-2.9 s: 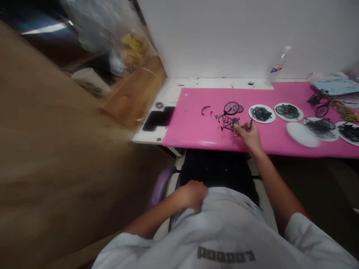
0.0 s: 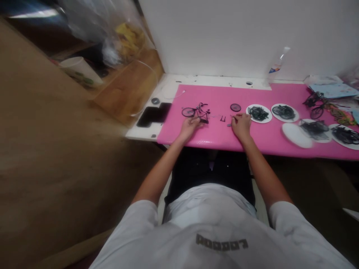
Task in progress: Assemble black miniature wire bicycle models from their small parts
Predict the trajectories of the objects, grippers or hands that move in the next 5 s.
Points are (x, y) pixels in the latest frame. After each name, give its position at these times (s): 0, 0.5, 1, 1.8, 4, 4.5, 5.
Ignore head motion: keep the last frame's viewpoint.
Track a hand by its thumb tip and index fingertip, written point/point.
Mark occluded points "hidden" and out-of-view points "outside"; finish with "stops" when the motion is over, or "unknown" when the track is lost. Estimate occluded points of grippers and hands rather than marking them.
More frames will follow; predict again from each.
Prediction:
right hand: (233, 118)/(232, 117) (224, 122)/(223, 116) stops

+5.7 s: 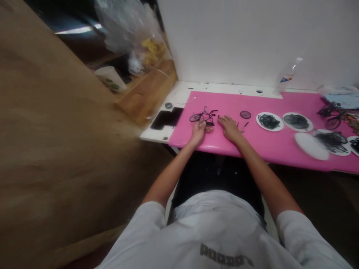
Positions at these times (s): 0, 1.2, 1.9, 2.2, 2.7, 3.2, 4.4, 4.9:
left hand: (206, 120)/(204, 120) (207, 119)/(205, 120) (212, 123)/(209, 123) (210, 122)/(207, 122) (209, 121)/(206, 121) (209, 122)/(207, 122) (211, 124)/(208, 122) (212, 124)/(208, 122)
right hand: (224, 124)/(217, 119) (233, 123)/(228, 120) (228, 122)/(228, 122) (229, 122)/(228, 123) (227, 123)/(225, 121) (217, 125)/(215, 121) (223, 123)/(220, 124) (223, 124)/(219, 121)

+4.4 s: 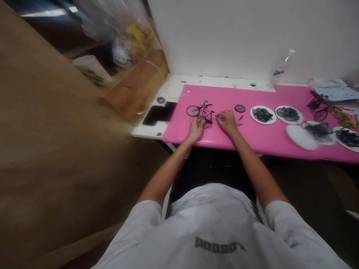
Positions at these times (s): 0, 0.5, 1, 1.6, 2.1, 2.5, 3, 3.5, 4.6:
black miniature bicycle with one wheel: (201, 112) (201, 112) (201, 112) (202, 113) (205, 114) stops
left hand: (206, 118)/(202, 117) (207, 119)/(203, 117) (206, 120)/(203, 117) (207, 120)/(204, 117) (209, 122)/(207, 119) (211, 125)/(209, 122) (212, 125)/(209, 123) (212, 126)/(211, 123) (211, 123)/(209, 121)
right hand: (218, 118)/(215, 118) (218, 118)/(214, 115) (218, 118)/(214, 116) (219, 113)/(220, 111) (216, 123)/(217, 119) (213, 125)/(215, 122) (213, 126)/(213, 124) (214, 125)/(212, 125) (221, 126)/(220, 117)

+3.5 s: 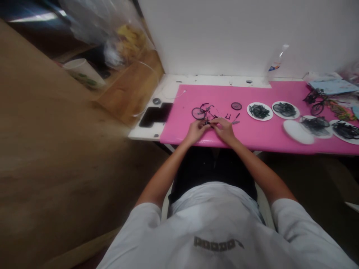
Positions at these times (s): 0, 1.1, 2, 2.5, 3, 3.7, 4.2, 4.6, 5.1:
right hand: (211, 124)/(209, 124) (218, 125)/(217, 115) (221, 121)/(218, 115) (221, 121)/(216, 117) (222, 120)/(218, 114) (223, 120)/(219, 114) (222, 121)/(218, 116) (221, 120)/(217, 118) (222, 120)/(218, 121)

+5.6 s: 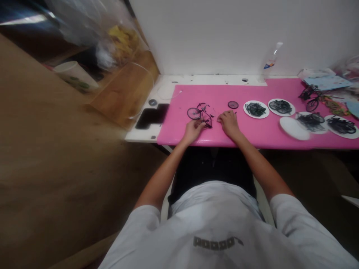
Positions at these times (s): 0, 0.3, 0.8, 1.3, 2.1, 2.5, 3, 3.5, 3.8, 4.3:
left hand: (205, 122)/(203, 121) (205, 122)/(203, 121) (205, 123)/(203, 121) (205, 123)/(203, 121) (204, 119)/(202, 118) (211, 122)/(208, 119) stops
right hand: (218, 119)/(217, 121) (218, 119)/(217, 120) (218, 119)/(217, 120) (217, 120)/(216, 120) (216, 113)/(215, 113) (209, 119)/(208, 120) stops

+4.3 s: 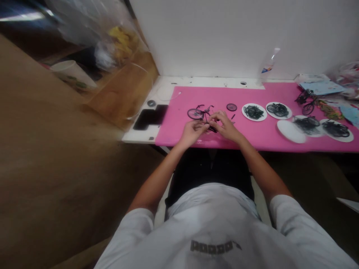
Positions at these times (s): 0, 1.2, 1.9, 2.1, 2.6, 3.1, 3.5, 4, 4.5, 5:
small black screwdriver: (233, 117) (233, 117) (233, 117) (233, 117) (233, 117) (234, 109) (221, 113) (216, 119) stops
right hand: (209, 122)/(208, 123) (209, 126)/(209, 126) (208, 127)/(208, 127) (212, 119)/(211, 119) (234, 117)/(232, 118) (231, 108)/(228, 108) (219, 112)/(216, 115) (215, 118)/(211, 122) stops

